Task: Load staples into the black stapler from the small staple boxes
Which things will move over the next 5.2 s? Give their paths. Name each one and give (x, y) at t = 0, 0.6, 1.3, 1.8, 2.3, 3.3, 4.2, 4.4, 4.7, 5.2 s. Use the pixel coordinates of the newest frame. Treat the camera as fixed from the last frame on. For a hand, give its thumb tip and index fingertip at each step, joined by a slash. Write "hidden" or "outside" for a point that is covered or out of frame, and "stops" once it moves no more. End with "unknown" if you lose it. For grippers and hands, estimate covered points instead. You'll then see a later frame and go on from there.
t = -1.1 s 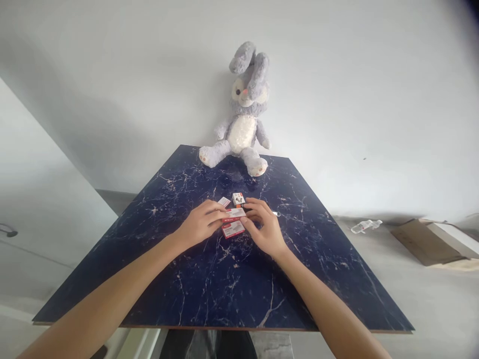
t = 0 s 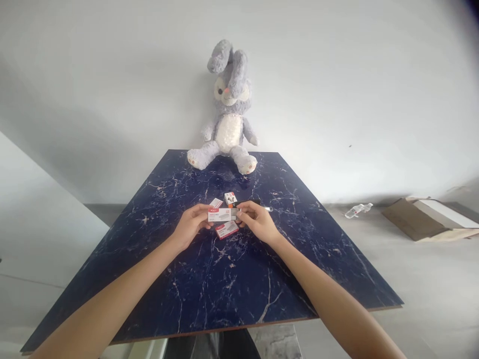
red and white staple box: (219, 214) (219, 212) (218, 211) (219, 213) (218, 214) (220, 210) (224, 223) (225, 231) (222, 252) (222, 252)
left hand: (212, 212)/(215, 210) (212, 211)/(213, 208) (211, 210)/(213, 208) (210, 211)/(212, 208) (211, 211)/(213, 209) (210, 212)/(212, 209) (215, 222)/(222, 207) (215, 219)/(220, 207) (220, 223)/(225, 219) (221, 216)/(227, 212)

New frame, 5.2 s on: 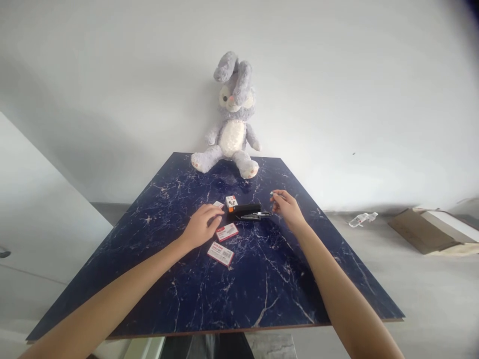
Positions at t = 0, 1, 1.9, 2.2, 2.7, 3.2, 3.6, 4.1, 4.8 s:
black stapler with orange button: (245, 211) (245, 211) (246, 211) (245, 211) (246, 211) (245, 211) (245, 211) (248, 210) (256, 215)
silver strip of staples: (272, 194) (275, 209) (262, 212) (261, 212) hidden hidden hidden hidden hidden
left hand: (221, 218)/(227, 215) (228, 207)/(231, 209) (227, 207)/(229, 209) (227, 207)/(230, 210) (231, 215)/(233, 209) (231, 215)/(235, 207) (231, 215)/(235, 208) (239, 223)/(243, 209) (234, 231)/(238, 222)
right hand: (273, 194)/(272, 193) (276, 211)/(276, 209) (265, 215)/(264, 212) (264, 215)/(263, 213) (272, 209)/(275, 210) (258, 221)/(262, 193) (256, 223)/(260, 193) (252, 218)/(261, 194) (259, 209)/(258, 196)

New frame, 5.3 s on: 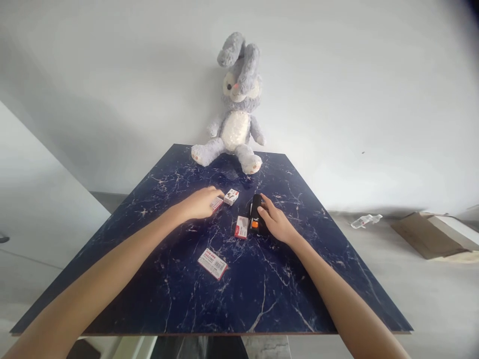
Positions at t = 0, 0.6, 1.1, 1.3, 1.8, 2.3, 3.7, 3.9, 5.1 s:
black stapler with orange button: (257, 213) (257, 214) (256, 214) (253, 214) (254, 214) (253, 214) (254, 214) (253, 214) (293, 195)
red and white staple box: (213, 263) (213, 263) (213, 263) (213, 263) (217, 273) (241, 213) (243, 217) (243, 217) (283, 205)
red and white staple box: (242, 227) (242, 227) (242, 227) (242, 227) (242, 227) (242, 227) (244, 233) (243, 233) (287, 216)
red and white staple box: (216, 203) (233, 222) (243, 221) (243, 221) (244, 223) (244, 223) (244, 229) (243, 229) hidden
small white box with black print: (231, 196) (231, 196) (231, 196) (231, 196) (231, 196) (231, 196) (242, 202) (242, 204) (281, 193)
left hand: (215, 209)/(227, 199) (238, 238)/(250, 216) (242, 236)/(249, 206) (243, 237)/(248, 207) (228, 264)/(226, 240) (242, 227)/(248, 204) (238, 207)/(244, 199) (243, 216)/(246, 201) (289, 222)/(292, 193)
right hand: (260, 207)/(260, 193) (260, 208)/(260, 193) (260, 209)/(259, 193) (257, 211)/(256, 195) (257, 212)/(256, 195) (257, 211)/(256, 195) (257, 211)/(255, 194) (257, 211)/(255, 195) (288, 197)/(296, 187)

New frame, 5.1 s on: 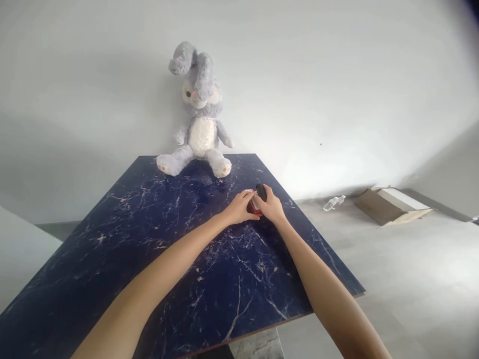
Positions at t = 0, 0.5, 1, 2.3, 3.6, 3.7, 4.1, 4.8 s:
black stapler with orange button: (261, 193) (275, 192) (276, 198) stops
red and white staple box: (254, 204) (265, 200) stops
red and white staple box: (257, 214) (265, 208) (269, 212) stops
small white box with black print: (250, 193) (263, 193) stops
left hand: (259, 220)/(259, 192) (251, 205)/(248, 190) (201, 203)/(202, 206) (203, 203)/(202, 209) (201, 204)/(201, 209) (201, 204)/(201, 209) (204, 202)/(203, 194) (205, 201)/(203, 193)
right hand: (256, 196)/(262, 186) (270, 192)/(273, 181) (205, 203)/(203, 203) (208, 203)/(205, 204) (208, 204)/(206, 204) (208, 204)/(206, 204) (210, 202)/(209, 193) (209, 202)/(208, 195)

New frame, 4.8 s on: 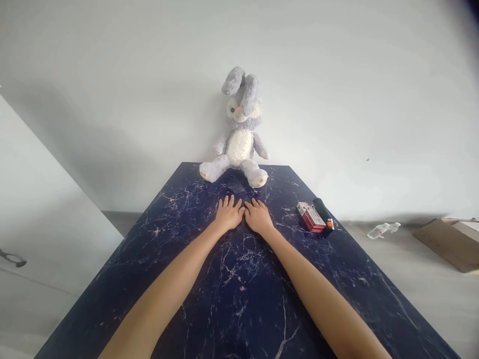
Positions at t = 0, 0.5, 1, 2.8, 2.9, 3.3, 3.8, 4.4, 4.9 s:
black stapler with orange button: (323, 214) (323, 214) (323, 214) hidden (211, 215) (185, 219) (196, 219) (202, 223) (198, 223)
red and white staple box: (314, 216) (314, 216) (314, 216) hidden (202, 221) (175, 222) (172, 218) (176, 218) (162, 208)
red and white staple box: (315, 229) (315, 229) (315, 229) hidden (204, 236) (175, 236) stops
red and white staple box: (315, 224) (315, 224) (315, 224) hidden (204, 231) (175, 232) (177, 231) (178, 229) (177, 225)
small white box with black print: (303, 207) (303, 207) (303, 207) hidden (201, 210) (179, 209) (181, 209) (186, 210) (186, 210)

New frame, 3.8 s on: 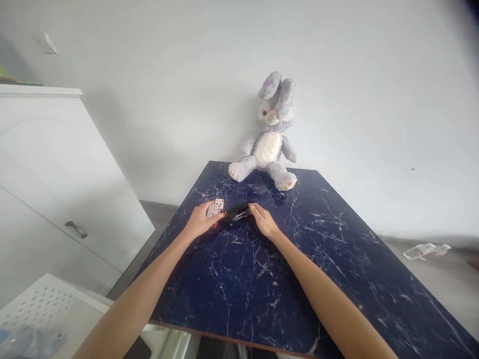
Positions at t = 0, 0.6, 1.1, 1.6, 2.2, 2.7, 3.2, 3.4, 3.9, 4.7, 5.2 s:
black stapler with orange button: (237, 213) (243, 217) (242, 217) (250, 217) stops
red and white staple box: (213, 210) (215, 211) (205, 201) (217, 200) (232, 214) (235, 222) (236, 220) (236, 219) (235, 219) (238, 219) (242, 220)
left hand: (223, 214)/(216, 202) (222, 213)/(212, 200) (209, 201)/(208, 196) (215, 207)/(216, 194) (227, 214)/(229, 207) (229, 223)/(232, 217) (229, 221)/(232, 215) (230, 219)/(232, 213) (228, 218)/(230, 212) (228, 221)/(232, 212) (236, 227)/(239, 213)
right hand: (252, 208)/(246, 209) (252, 219)/(250, 210) (260, 219)/(254, 218) (262, 209)/(262, 208) (256, 213)/(254, 208) (248, 218)/(247, 215) (247, 218)/(249, 217) (249, 217)/(250, 214) (248, 218)/(247, 215) (250, 219)/(251, 213) (248, 221)/(245, 213)

